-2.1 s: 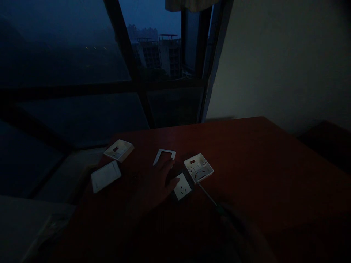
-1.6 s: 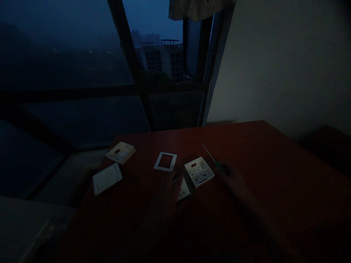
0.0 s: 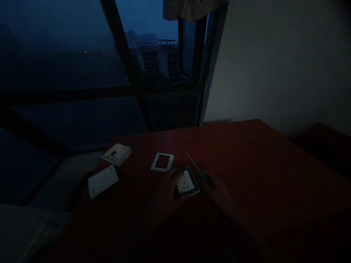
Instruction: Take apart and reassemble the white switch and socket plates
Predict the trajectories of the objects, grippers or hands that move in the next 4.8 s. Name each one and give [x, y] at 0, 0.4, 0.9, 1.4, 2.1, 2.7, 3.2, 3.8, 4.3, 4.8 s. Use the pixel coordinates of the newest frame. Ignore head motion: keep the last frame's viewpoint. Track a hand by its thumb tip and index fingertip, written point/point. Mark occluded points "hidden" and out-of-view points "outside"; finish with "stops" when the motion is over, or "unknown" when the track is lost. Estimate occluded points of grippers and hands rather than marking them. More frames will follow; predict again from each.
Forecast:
green-handled screwdriver: [200, 172] [200, 173] [201, 173] [202, 173] [202, 173] [202, 172] [201, 172] [202, 173] [208, 169] [229, 171]
left hand: [184, 195]/[186, 173] [184, 195]/[186, 174] [184, 195]/[185, 174] [155, 182]/[156, 171] [136, 188]/[140, 187] [190, 178]/[193, 178] [190, 177]/[193, 180] [193, 180]/[196, 181] [189, 201]/[185, 169] [190, 201]/[185, 171]
right hand: [201, 180]/[198, 176] [201, 180]/[198, 176] [202, 181]/[198, 176] [203, 181]/[200, 176] [203, 181]/[200, 175] [202, 181]/[199, 176] [202, 181]/[198, 175] [202, 181]/[198, 175] [212, 181]/[209, 168] [237, 172]/[236, 162]

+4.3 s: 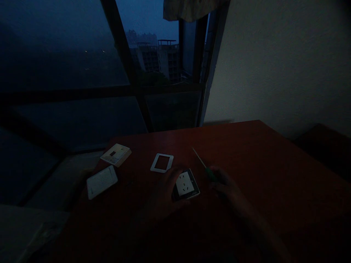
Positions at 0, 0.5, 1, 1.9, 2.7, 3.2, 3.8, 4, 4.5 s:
green-handled screwdriver: [208, 170] [230, 173] [222, 176] [218, 174] [218, 174] [212, 174] [212, 173] [211, 173] [208, 171]
right hand: [212, 182]/[209, 169] [237, 174]/[237, 165] [226, 174]/[226, 173] [225, 172]/[223, 170] [224, 175]/[222, 173] [215, 173]/[214, 172] [218, 176]/[210, 172] [215, 175]/[210, 171] [212, 174]/[205, 169]

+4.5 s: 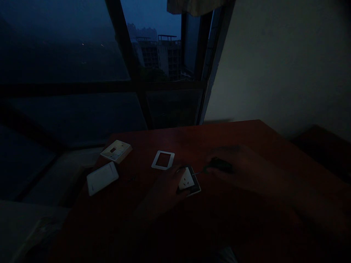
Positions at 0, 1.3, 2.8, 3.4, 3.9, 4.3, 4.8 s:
green-handled screwdriver: [210, 168] [209, 167] [203, 163] [199, 158] [198, 157] [200, 158] [200, 155]
right hand: [214, 171]/[206, 166] [209, 168]/[206, 165] [205, 158]/[201, 153] [196, 152]/[200, 146] [196, 155]/[188, 145] [198, 156]/[190, 144] [196, 150]/[194, 136]

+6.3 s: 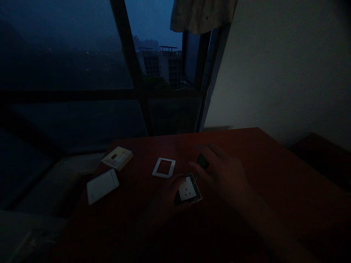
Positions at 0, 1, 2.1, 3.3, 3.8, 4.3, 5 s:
green-handled screwdriver: [200, 167] [198, 163] [199, 165] [200, 167] [200, 167] [201, 169] [208, 161]
left hand: [192, 204]/[189, 177] [191, 203]/[190, 177] [192, 203]/[190, 178] [192, 204]/[190, 178] [192, 204]/[190, 177] [193, 205]/[190, 178] [153, 180]/[154, 173]
right hand: [197, 163]/[194, 149] [198, 163]/[190, 142] [197, 161]/[196, 147] [201, 168]/[194, 149] [192, 163]/[203, 160] [201, 167]/[201, 157] [218, 164]/[223, 163]

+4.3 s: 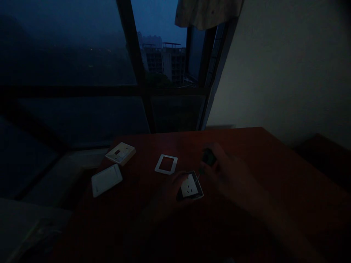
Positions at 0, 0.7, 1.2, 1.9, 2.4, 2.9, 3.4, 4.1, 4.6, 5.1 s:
green-handled screwdriver: [203, 167] [210, 159] [203, 170] [201, 170] stops
left hand: [194, 201]/[192, 175] [155, 176]/[156, 169] [138, 178]/[138, 179] [168, 185]/[169, 188] [174, 184]/[179, 182] [176, 186]/[181, 188] [175, 186]/[182, 186] [176, 188]/[183, 186] [175, 185]/[179, 182] [176, 187]/[180, 187]
right hand: [204, 164]/[204, 154] [220, 162]/[225, 161] [214, 173]/[212, 169] stops

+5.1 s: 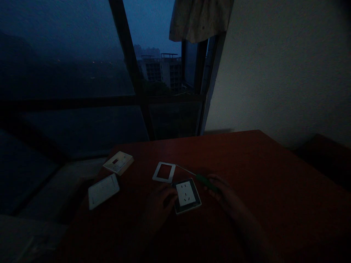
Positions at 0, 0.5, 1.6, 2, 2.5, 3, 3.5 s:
green-handled screwdriver: [199, 177] [199, 177] [208, 171] [198, 184] [196, 184] stops
left hand: [175, 196]/[179, 196] [175, 196]/[179, 196] [185, 215]/[179, 182] stops
right hand: [211, 180]/[210, 177] [212, 180]/[209, 177] [217, 165]/[218, 161] [201, 175]/[202, 173] [200, 178]/[201, 175] stops

